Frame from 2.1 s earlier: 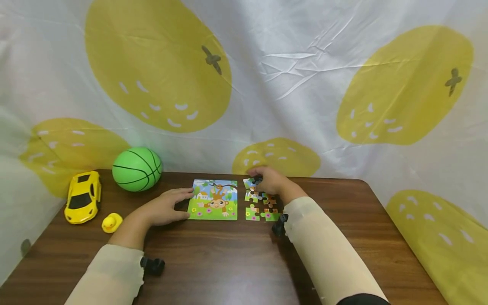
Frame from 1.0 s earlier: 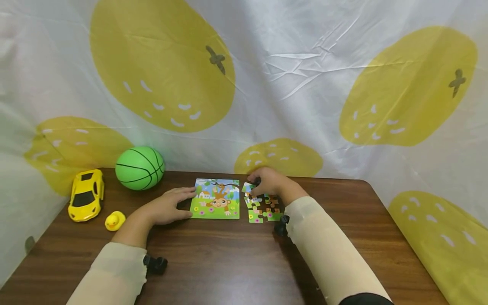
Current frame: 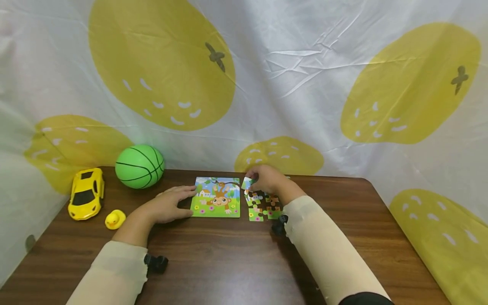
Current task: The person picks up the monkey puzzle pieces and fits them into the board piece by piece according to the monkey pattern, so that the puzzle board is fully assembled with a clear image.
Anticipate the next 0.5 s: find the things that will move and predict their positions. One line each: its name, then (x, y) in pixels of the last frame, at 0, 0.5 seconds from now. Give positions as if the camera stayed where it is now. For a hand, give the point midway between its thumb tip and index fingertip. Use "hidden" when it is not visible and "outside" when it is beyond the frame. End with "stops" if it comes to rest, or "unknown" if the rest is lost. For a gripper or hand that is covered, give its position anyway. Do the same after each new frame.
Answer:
sky and leaves corner puzzle piece: (247, 184) (225, 181)
right hand: (250, 181) (229, 176)

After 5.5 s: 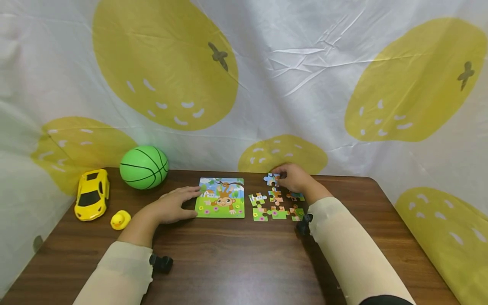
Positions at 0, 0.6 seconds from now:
blue puzzle piece with monkey tail: (271, 179) (251, 179)
right hand: (274, 176) (255, 175)

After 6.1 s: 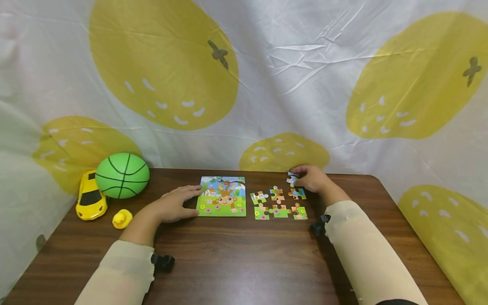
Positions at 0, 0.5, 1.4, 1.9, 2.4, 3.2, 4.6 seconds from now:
sky and branch corner puzzle piece: (293, 179) (292, 179) (255, 178) (238, 181) stops
right hand: (292, 176) (291, 174) (257, 172) (241, 176) stops

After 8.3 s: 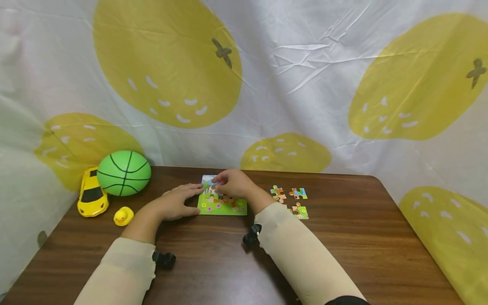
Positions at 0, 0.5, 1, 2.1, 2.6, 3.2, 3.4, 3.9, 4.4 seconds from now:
right hand: (218, 185) (217, 185) (216, 186) (240, 183) (268, 182) (282, 187) stops

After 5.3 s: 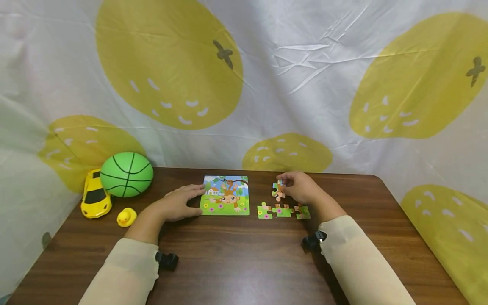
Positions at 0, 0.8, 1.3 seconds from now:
puzzle piece with monkey body: (279, 190) (244, 189) (230, 190)
right hand: (279, 182) (246, 180) (232, 185)

